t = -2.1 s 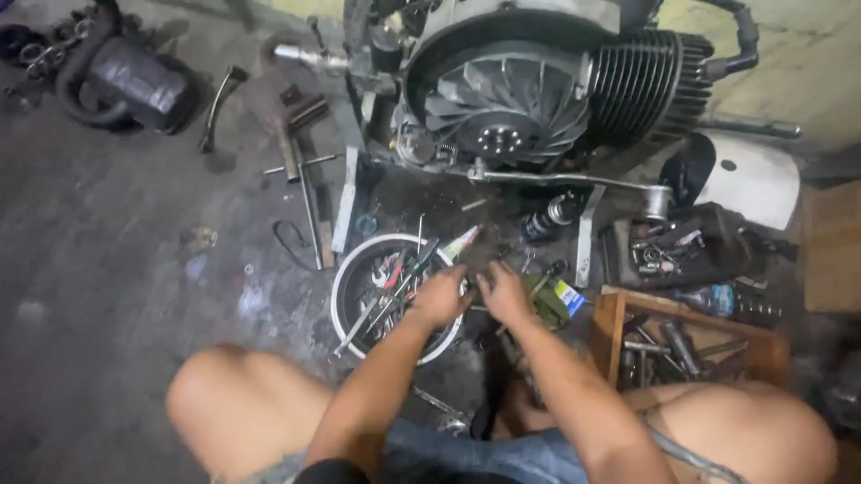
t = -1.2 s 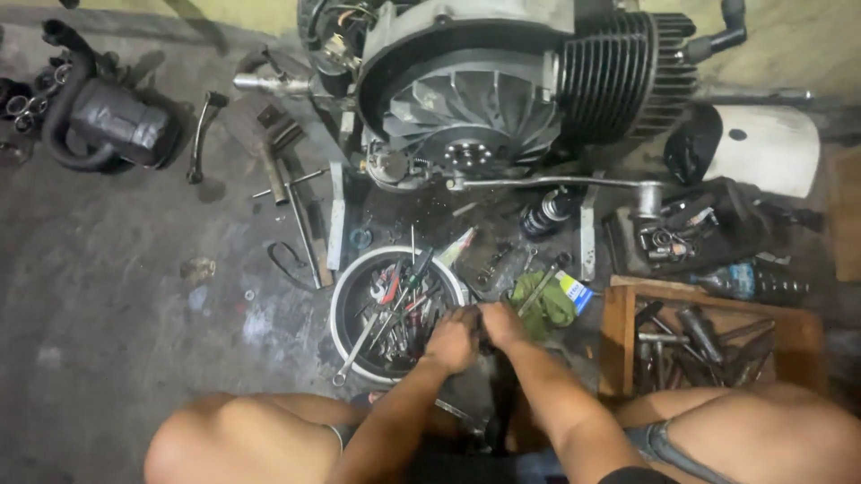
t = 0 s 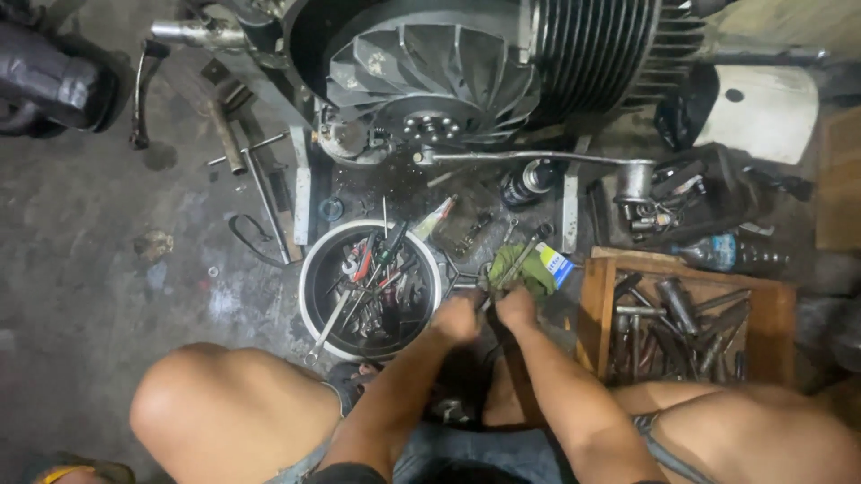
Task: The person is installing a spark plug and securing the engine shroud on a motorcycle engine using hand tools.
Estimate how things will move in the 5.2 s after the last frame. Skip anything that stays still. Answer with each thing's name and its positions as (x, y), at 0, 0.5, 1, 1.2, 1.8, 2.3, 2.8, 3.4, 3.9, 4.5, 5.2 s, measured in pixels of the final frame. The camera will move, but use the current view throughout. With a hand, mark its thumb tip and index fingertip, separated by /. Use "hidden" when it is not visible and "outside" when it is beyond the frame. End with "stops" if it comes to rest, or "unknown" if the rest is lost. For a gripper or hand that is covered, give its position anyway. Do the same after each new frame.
Y-shaped metal socket wrench: hidden hidden hidden hidden (835, 90) (817, 51) (803, 43) (768, 28) (761, 21) (755, 9) outside
left hand: (484, 315)/(470, 317) (376, 282)/(358, 268) (355, 285)/(360, 274) (356, 262)/(359, 252) (538, 96)/(547, 34) (536, 64)/outside (538, 58)/outside (531, 39)/outside (530, 40)/outside (530, 9)/(480, 12) (749, 39)/outside
right hand: (501, 296)/(507, 303) (402, 296)/(391, 278) (384, 304)/(374, 285) (399, 284)/(374, 250) (813, 90)/(835, 71) (774, 42)/(794, 1) (767, 5)/(754, 15) outside/(737, 27) outside/(735, 29) outside/(699, 28) outside

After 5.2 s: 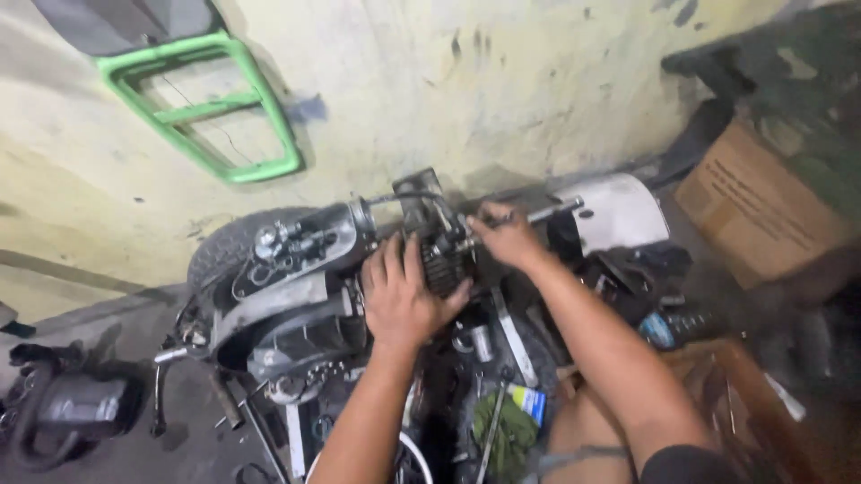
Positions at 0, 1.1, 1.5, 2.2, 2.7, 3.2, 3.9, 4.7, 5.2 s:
Y-shaped metal socket wrench: (495, 223) (492, 224) (497, 231) (494, 220) (481, 219) (504, 254) (491, 250) (495, 260) (502, 253)
left hand: (466, 281)/(413, 236) (450, 281)/(401, 240) (447, 283)/(399, 242) (455, 298)/(412, 238) (448, 306)/(419, 238) (457, 297)/(418, 238) (456, 293)/(415, 238) stops
right hand: (471, 221)/(477, 228) (470, 219)/(469, 210) (459, 219)/(471, 209) (456, 220)/(464, 221) (457, 234)/(458, 234) (481, 239)/(479, 248) (471, 240)/(475, 242) (480, 259)/(489, 244) (488, 248)/(505, 237)

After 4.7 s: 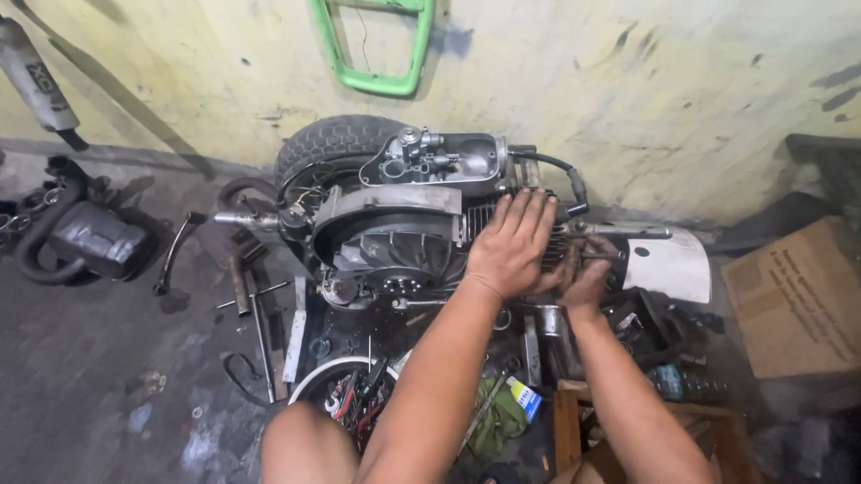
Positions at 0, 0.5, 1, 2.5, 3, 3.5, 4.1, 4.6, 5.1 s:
Y-shaped metal socket wrench: (589, 253) (587, 251) (584, 252) (589, 242) (591, 241) (589, 239) (595, 217) (596, 216) (595, 210)
black spark plug cable with cap: (564, 167) (564, 167) (564, 167) (564, 167) (564, 167) (564, 167) (565, 170) (564, 166) (517, 126)
right hand: (573, 247)/(589, 236) (575, 241)/(594, 237) (571, 242)/(582, 243) (577, 238)/(587, 234) (578, 238)/(582, 237) (580, 237)/(582, 233) (564, 194)/(565, 207) (578, 197)/(576, 209) (558, 206)/(569, 195)

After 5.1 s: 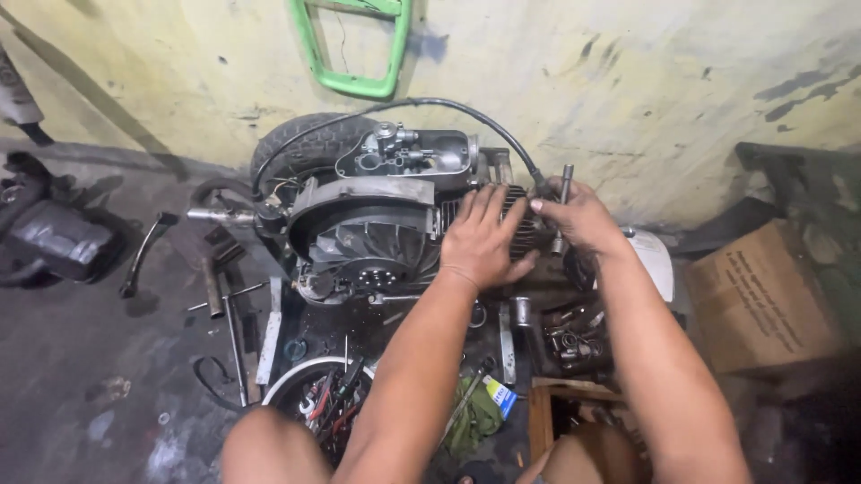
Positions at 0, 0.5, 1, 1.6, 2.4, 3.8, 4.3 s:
Y-shaped metal socket wrench: (562, 204) (558, 219) (566, 215) (570, 174) (577, 197) (575, 191) (571, 193)
black spark plug cable with cap: (491, 124) (484, 120) (495, 121) (482, 157) hidden hidden hidden
left hand: (533, 256)/(522, 200) (536, 242)/(514, 190) stops
right hand: (528, 201)/(539, 191) (528, 229)/(539, 213) (536, 216)/(550, 196) (561, 148)/(562, 159) (599, 174)/(574, 194) (566, 181)/(584, 174) (564, 184)/(583, 176)

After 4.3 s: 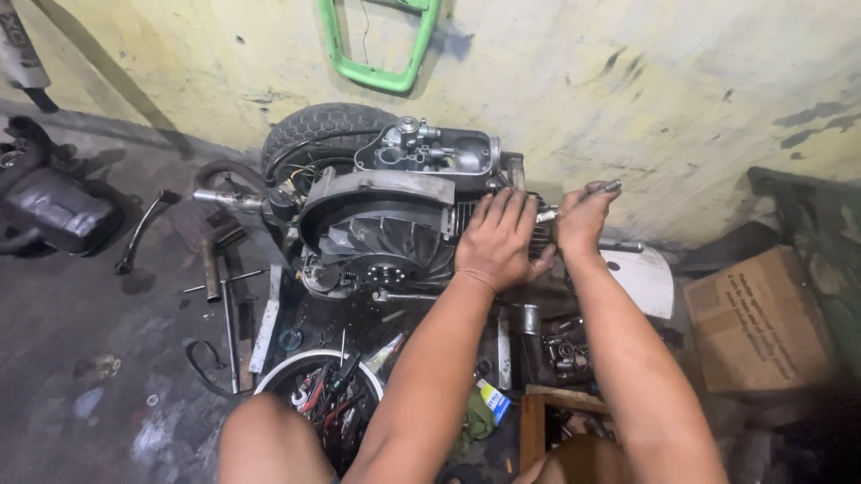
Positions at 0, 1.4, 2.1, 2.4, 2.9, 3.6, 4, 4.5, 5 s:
Y-shaped metal socket wrench: (581, 200) (593, 230) (584, 231) (579, 226) (587, 242) (577, 240) (581, 238) (583, 237) (606, 240)
left hand: (552, 247)/(532, 199) (554, 247)/(532, 196) (550, 244)/(531, 195) (550, 242)/(531, 196) (548, 251)/(529, 196) (550, 245)/(530, 196) (549, 246)/(530, 196) (549, 248)/(531, 198) (534, 246)/(536, 196)
right hand: (575, 191)/(595, 184) (593, 213)/(600, 210) (568, 215)/(618, 208) (574, 215)/(593, 211) (582, 231)/(593, 230) (574, 221)/(587, 225) (578, 225)/(591, 224) (578, 219)/(591, 220) (608, 228)/(622, 224)

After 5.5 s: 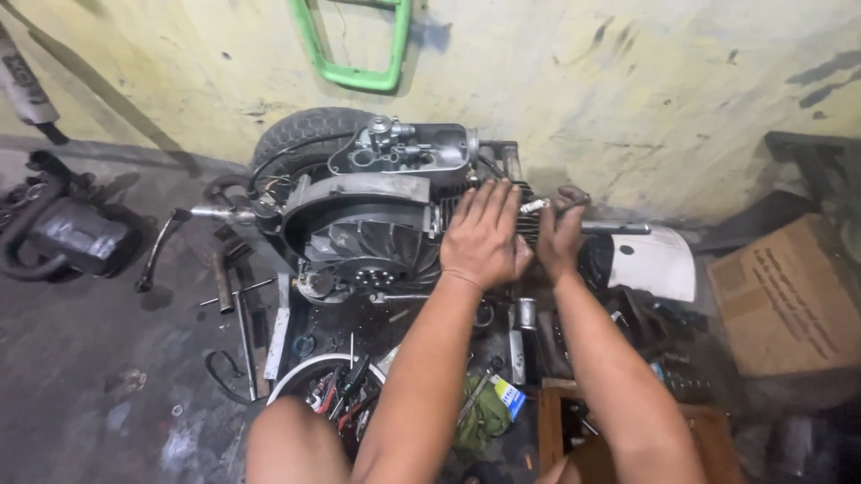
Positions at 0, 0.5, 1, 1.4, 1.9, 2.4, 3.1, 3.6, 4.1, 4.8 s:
Y-shaped metal socket wrench: (565, 207) (558, 202) (560, 202) (560, 199) (561, 198) (572, 253) (567, 255) (572, 248) (573, 240) (569, 236)
right hand: (551, 202)/(567, 189) (547, 202)/(553, 196) (548, 200)/(556, 196) (543, 196)/(557, 192) (547, 202)/(560, 193) (552, 237)/(565, 246) (548, 242)/(572, 233) (563, 234)/(573, 233) (555, 230)/(566, 228) (549, 229)/(558, 223)

